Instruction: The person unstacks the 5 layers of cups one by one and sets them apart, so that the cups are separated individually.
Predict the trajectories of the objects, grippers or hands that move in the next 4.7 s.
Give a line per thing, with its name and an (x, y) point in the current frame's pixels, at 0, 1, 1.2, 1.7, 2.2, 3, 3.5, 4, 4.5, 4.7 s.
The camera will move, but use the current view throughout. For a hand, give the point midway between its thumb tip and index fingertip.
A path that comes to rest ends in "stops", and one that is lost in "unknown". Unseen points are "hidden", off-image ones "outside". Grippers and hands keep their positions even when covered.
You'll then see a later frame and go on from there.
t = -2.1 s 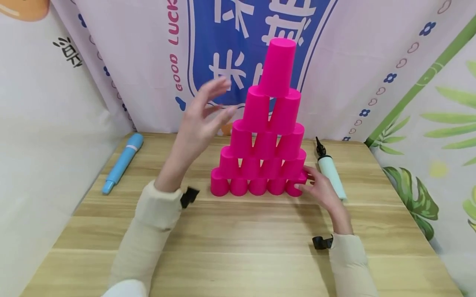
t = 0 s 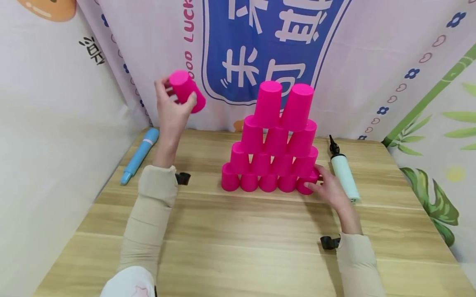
pink plastic cup: (187, 91) (207, 144) stops
pink plastic cup: (268, 104) (268, 104) (268, 104) (268, 104) (268, 104) (268, 104) (268, 103) (240, 96) (181, 112) (179, 127)
left hand: (179, 85) (200, 139) (200, 140) (199, 141) (194, 121) (258, 100) (261, 101) (231, 93) (174, 107) (171, 121)

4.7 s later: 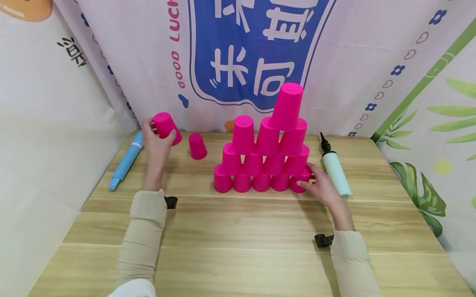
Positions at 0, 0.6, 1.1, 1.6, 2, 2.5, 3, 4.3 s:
pink plastic cup: (167, 129) (176, 147) (179, 147) stops
left hand: (159, 124) (167, 143) (171, 142) (171, 144) (168, 140) (223, 101) (266, 97) (278, 99)

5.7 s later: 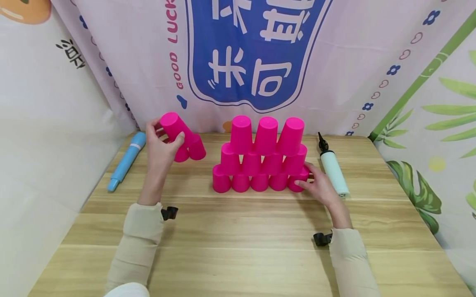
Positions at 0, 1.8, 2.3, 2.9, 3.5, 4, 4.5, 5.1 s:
pink plastic cup: (176, 130) (190, 159) stops
pink plastic cup: (241, 134) (241, 134) (241, 134) (241, 134) (244, 133) (238, 131) (216, 130) (168, 136)
left hand: (168, 126) (181, 156) (180, 157) (201, 126) (239, 127) (231, 125) (209, 123) (161, 131)

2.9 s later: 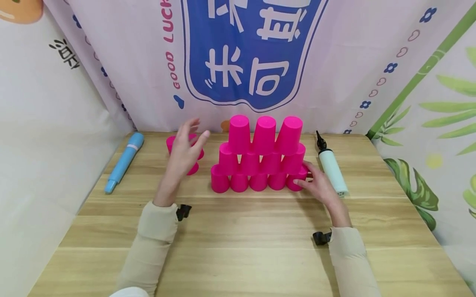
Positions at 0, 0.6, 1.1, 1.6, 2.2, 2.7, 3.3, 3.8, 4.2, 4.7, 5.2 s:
pink plastic cup: (239, 134) (240, 134) (234, 131) (212, 131) (164, 138) (151, 148) (162, 158) (166, 161) stops
left hand: (198, 126) (236, 127) (229, 125) (206, 123) (157, 131) (142, 141) (153, 152) (156, 156) (157, 157) (149, 138) (236, 131)

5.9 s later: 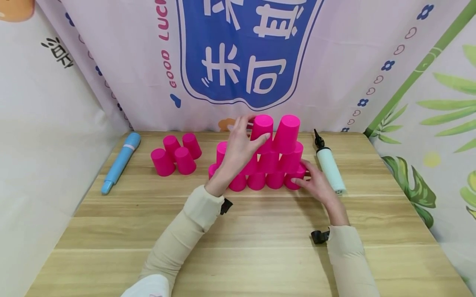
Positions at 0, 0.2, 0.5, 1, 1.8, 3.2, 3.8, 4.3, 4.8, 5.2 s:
pink plastic cup: (262, 134) (262, 133) (242, 128) (174, 134) (163, 165) (167, 167) stops
pink plastic cup: (286, 134) (286, 134) (286, 134) (286, 134) (286, 134) (286, 134) (286, 134) (286, 134) (288, 133) (275, 132)
left hand: (256, 126) (255, 126) (234, 120) (165, 126) (152, 159) (156, 162) (207, 136) (279, 124) (284, 126) (271, 125)

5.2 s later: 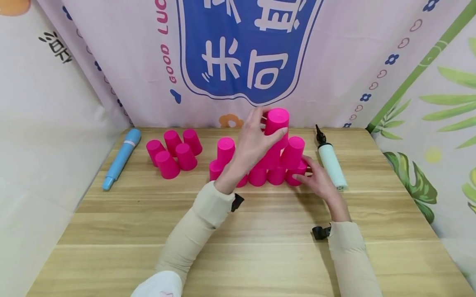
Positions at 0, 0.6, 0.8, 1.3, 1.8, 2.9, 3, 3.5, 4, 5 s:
pink plastic cup: (277, 128) (197, 136) (176, 140) (138, 158) (143, 168) (150, 171) stops
pink plastic cup: (225, 153) (225, 153) (225, 153) (225, 153) (225, 153) (225, 153) (225, 153) (225, 153) (227, 154) (185, 156)
left hand: (272, 121) (189, 129) (166, 132) (127, 149) (132, 161) (146, 146) (161, 145) (215, 148) (220, 147) (177, 150)

